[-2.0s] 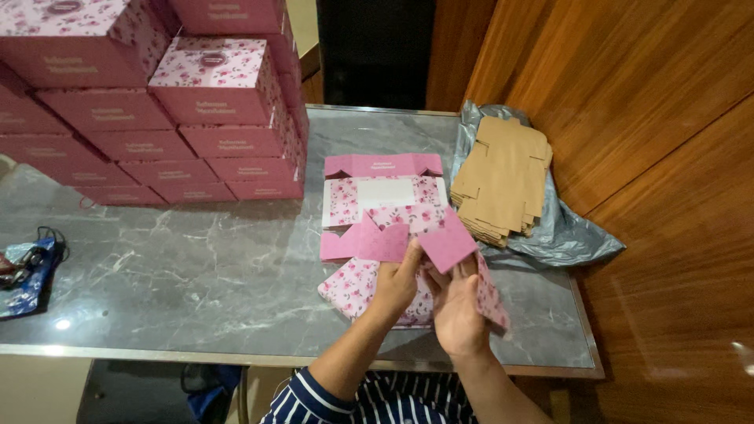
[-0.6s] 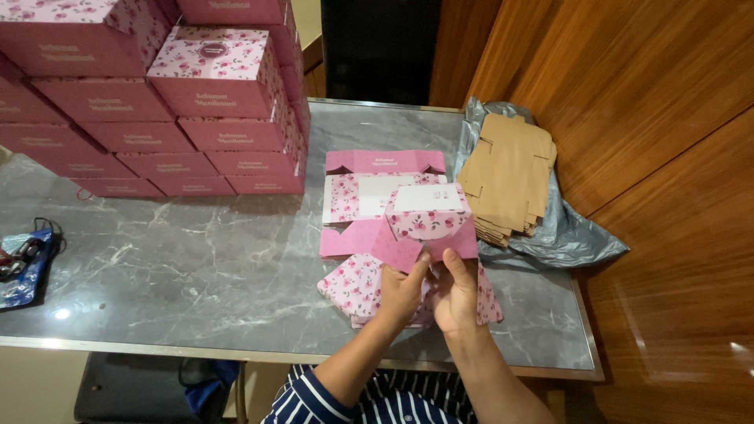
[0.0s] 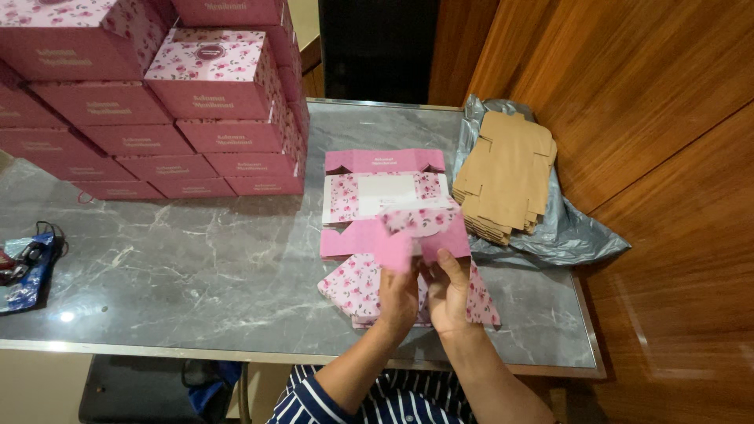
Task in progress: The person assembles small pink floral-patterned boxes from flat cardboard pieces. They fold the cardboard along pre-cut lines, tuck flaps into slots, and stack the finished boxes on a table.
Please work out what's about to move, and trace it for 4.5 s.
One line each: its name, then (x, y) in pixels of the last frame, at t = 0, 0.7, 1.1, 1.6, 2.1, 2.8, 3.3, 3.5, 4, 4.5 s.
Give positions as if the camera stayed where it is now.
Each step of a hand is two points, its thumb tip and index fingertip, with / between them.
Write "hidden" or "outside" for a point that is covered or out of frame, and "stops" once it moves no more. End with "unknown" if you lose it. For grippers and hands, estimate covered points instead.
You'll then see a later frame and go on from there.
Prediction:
pink floral cardboard box: (429, 241) (442, 242) (433, 238) (427, 234) (426, 234) (465, 223) (410, 264) (408, 262) (410, 260) (402, 255)
left hand: (404, 256)/(419, 248) (410, 272)/(414, 245) (396, 251)/(399, 253) (406, 248)/(396, 241) (407, 253)/(401, 248) (416, 286)/(427, 300) (369, 297)/(348, 223) (376, 275)/(356, 219) (370, 249)/(355, 213) (363, 242)/(362, 226)
right hand: (441, 255)/(443, 235) (451, 242)/(453, 230) (438, 245)/(448, 228) (436, 246)/(439, 224) (428, 251)/(427, 242) (440, 240)/(446, 220) (441, 299)/(429, 281) (446, 284)/(438, 254) (451, 279)/(460, 244) (441, 268)/(456, 232)

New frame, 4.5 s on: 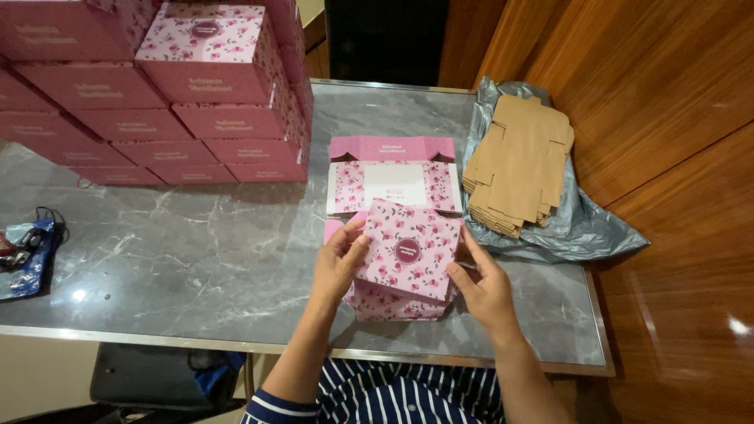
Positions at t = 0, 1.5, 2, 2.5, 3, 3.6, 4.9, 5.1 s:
pink floral cardboard box: (408, 250) (421, 258) (421, 253) (396, 254) (403, 253) (399, 248) (393, 252) (380, 251)
left hand: (368, 236)/(366, 219) (396, 291)/(395, 269) (386, 294)/(359, 213) (370, 285)/(349, 217) (376, 275)/(353, 202) (367, 251)/(358, 198) (358, 247)/(355, 208) (343, 228)/(342, 204)
right hand: (447, 264)/(464, 227) (461, 296)/(489, 250) (463, 285)/(480, 251) (440, 299)/(454, 292) (442, 271)/(450, 225) (440, 266)/(441, 230) (431, 263)/(431, 233) (415, 261)/(430, 213)

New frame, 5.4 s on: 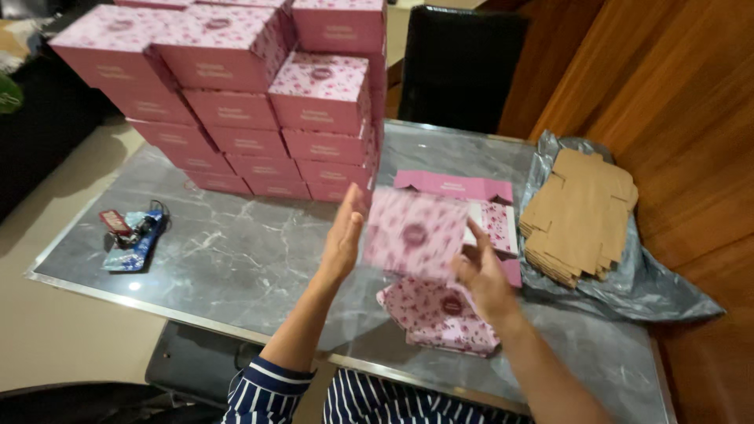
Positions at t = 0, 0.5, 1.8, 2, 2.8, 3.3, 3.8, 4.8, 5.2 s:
pink floral cardboard box: (415, 234) (370, 51) (312, 67) stops
pink floral cardboard box blank: (471, 265) (471, 265) (471, 265) (453, 256) (554, 216) (446, 247) (448, 237) (471, 273) (471, 272)
left hand: (357, 213)/(352, 186) (330, 189)/(297, 163) (381, 236)/(384, 230) (383, 237)/(384, 231) (420, 282)/(422, 277) (451, 330)/(456, 311) (442, 331)/(446, 316) (428, 334)/(421, 325) (463, 298)/(463, 262)
right hand: (455, 258)/(466, 217) (425, 56)/(406, 73) (436, 371)/(421, 313) (443, 349)/(438, 323) (604, 256)/(610, 258) (484, 334)/(495, 309) (451, 378)/(456, 338) (513, 357)/(516, 348) (504, 321)/(523, 299)

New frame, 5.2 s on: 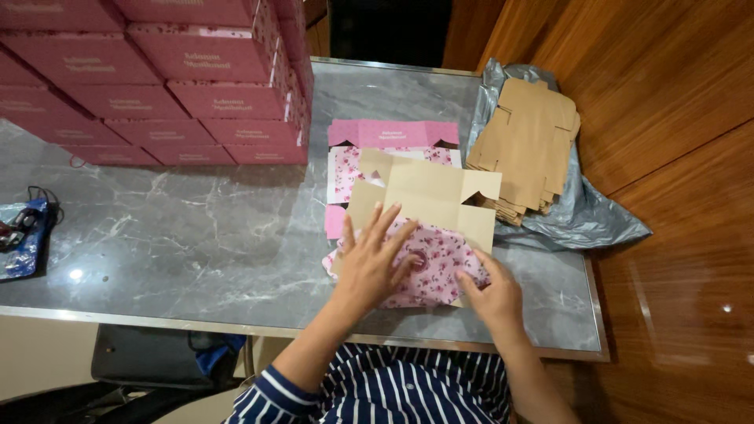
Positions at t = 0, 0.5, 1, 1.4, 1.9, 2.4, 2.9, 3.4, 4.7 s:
pink floral cardboard box blank: (422, 230) (424, 226) (426, 235) (417, 232) (406, 247) (402, 255) (396, 254) (373, 196) (404, 219)
left hand: (416, 259)/(413, 223) (425, 261)/(398, 209) (347, 283)/(349, 282) (339, 273)/(344, 269) (345, 281)/(349, 259) (344, 283)/(349, 264) (353, 290)/(354, 287) (304, 272)/(250, 243) (410, 259)/(400, 216)
right hand: (458, 274)/(474, 249) (461, 278)/(479, 268) (489, 243)/(494, 223) (479, 185)/(488, 152) (449, 224)/(457, 184) (471, 234)/(452, 210) (463, 241)/(462, 203) (502, 221)/(504, 199) (495, 181)/(488, 171)

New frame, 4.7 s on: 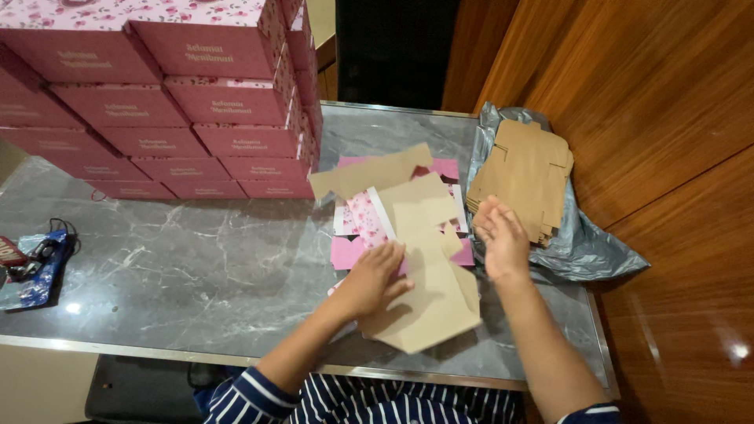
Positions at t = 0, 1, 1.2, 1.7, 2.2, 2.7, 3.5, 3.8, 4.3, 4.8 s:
pink floral cardboard box blank: (406, 247) (408, 267) (408, 270) (412, 277) (413, 270) (422, 248) (437, 250) (438, 254) (454, 218) (412, 209)
left hand: (413, 287)/(402, 245) (388, 230)/(373, 197) (333, 212)/(305, 191) (393, 236)/(395, 209) (361, 221)/(360, 206) (347, 210)/(345, 204) (320, 281)/(333, 257) (337, 266)/(345, 259) (399, 283)/(403, 270) (410, 263)/(426, 266)
right hand: (493, 212)/(486, 203) (426, 235)/(426, 210) (462, 202)/(471, 184) (423, 210)/(424, 187) (510, 280)/(504, 253) (528, 303)/(537, 270) (431, 334)/(436, 304) (436, 293)/(450, 252) (439, 256)/(445, 240) (416, 299)/(434, 280)

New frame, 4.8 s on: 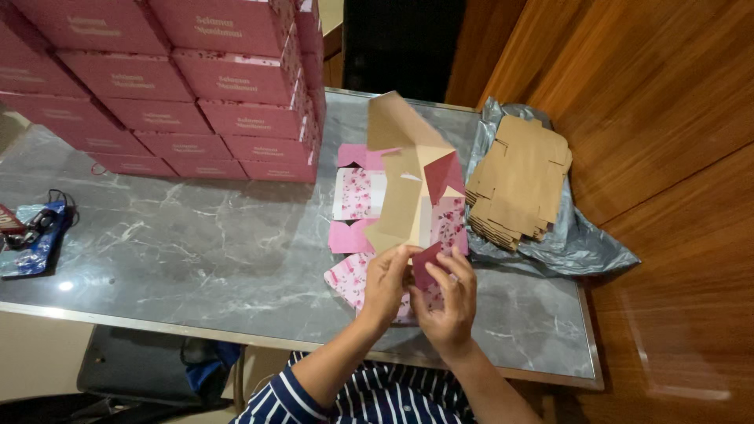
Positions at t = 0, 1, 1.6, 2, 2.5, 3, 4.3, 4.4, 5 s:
pink floral cardboard box blank: (412, 194) (398, 203) (395, 210) (412, 223) (412, 223) (398, 215) (386, 220) (386, 218) (400, 212)
left hand: (408, 250)/(423, 254) (435, 250)/(445, 239) (443, 252)/(448, 237) (455, 259)/(461, 249) (384, 238)/(420, 217) (391, 254)/(390, 251) (409, 272)/(422, 265) (410, 272)/(426, 255) (421, 227)/(425, 223)
right hand: (412, 284)/(430, 265) (428, 282)/(440, 267) (447, 275)/(449, 274) (460, 273)/(463, 273) (464, 259)/(482, 237) (422, 291)/(428, 288) (443, 282)/(443, 276) (441, 281)/(442, 277) (437, 277)/(440, 277)

